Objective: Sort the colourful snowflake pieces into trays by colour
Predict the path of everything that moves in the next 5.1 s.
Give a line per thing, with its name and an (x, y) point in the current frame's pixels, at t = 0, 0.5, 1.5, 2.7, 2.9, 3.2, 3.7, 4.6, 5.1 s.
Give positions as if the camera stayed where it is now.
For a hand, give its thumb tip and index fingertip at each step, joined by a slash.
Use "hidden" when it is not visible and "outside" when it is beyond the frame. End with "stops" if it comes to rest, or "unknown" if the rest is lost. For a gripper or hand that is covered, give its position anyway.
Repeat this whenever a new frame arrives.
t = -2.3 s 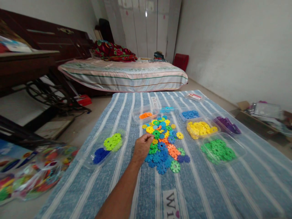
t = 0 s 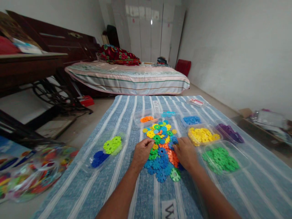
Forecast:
right hand: (175, 145)/(176, 143) (177, 143)/(177, 145) (171, 143)/(174, 142) (170, 120)/(170, 124) (172, 135)/(172, 137) (163, 133)/(162, 134) (145, 125)/(144, 125) (168, 117)/(165, 116) (166, 119)/(165, 119)

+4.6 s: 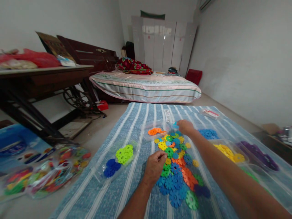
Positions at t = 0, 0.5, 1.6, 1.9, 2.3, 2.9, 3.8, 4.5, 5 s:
pile of mixed snowflake pieces: (177, 170) (177, 170) (177, 170) (175, 171) (175, 173) (177, 177) (179, 174) stops
light blue snowflake piece: hidden hidden hidden hidden hidden hidden (179, 144) (179, 148) (186, 118)
left hand: (166, 156)/(168, 157) (165, 156)/(168, 158) (166, 156)/(169, 158) (162, 154)/(165, 155) (157, 151)/(156, 146) (163, 153)/(162, 148) (165, 156)/(167, 155) stops
right hand: (182, 127)/(178, 126) (181, 129)/(179, 129) (175, 144)/(175, 141) (165, 142)/(167, 140) (163, 148)/(163, 147) (173, 156)/(174, 157) (179, 145)/(180, 145) (180, 148)/(182, 154) (186, 119)/(187, 116)

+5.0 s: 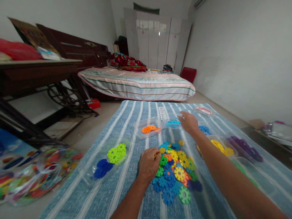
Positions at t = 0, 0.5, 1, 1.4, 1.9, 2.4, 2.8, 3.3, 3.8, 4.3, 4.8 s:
small yellow snowflake piece: (182, 143) (182, 143) (182, 142) (207, 138) hidden hidden hidden hidden hidden hidden hidden
light blue snowflake piece: hidden hidden hidden hidden hidden (176, 146) (178, 120) hidden hidden hidden hidden
right hand: (179, 116)/(180, 113) (184, 143)/(178, 140) (185, 145)/(182, 146) (207, 138)/(205, 136) (180, 147)/(174, 144) (179, 146)/(177, 149) (180, 121)/(179, 122) (180, 143)/(176, 140) unknown

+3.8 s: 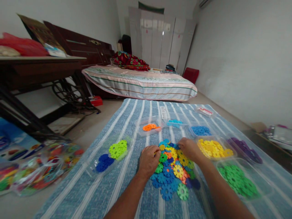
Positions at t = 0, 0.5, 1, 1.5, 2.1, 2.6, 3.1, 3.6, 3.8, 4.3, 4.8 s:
light blue snowflake piece: hidden hidden hidden (171, 143) (179, 147) (198, 148) (192, 153) (181, 115) hidden hidden hidden

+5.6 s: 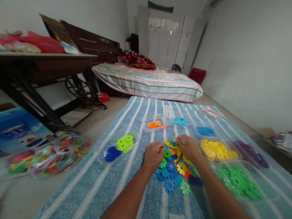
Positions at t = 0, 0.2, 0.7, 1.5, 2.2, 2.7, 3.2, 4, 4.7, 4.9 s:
small yellow snowflake piece: hidden hidden (167, 142) (167, 141) (166, 143) (167, 135) hidden hidden hidden hidden
left hand: (164, 148)/(166, 150) (163, 148)/(165, 150) (163, 147)/(165, 147) (167, 144)/(165, 142) (164, 143)/(164, 145) (164, 135)/(165, 137) (210, 136)/(210, 136) (153, 152)/(154, 154) (154, 152)/(153, 151) (156, 148)/(155, 149)
right hand: (179, 139)/(176, 140) (184, 144)/(182, 143) (188, 144)/(185, 145) stops

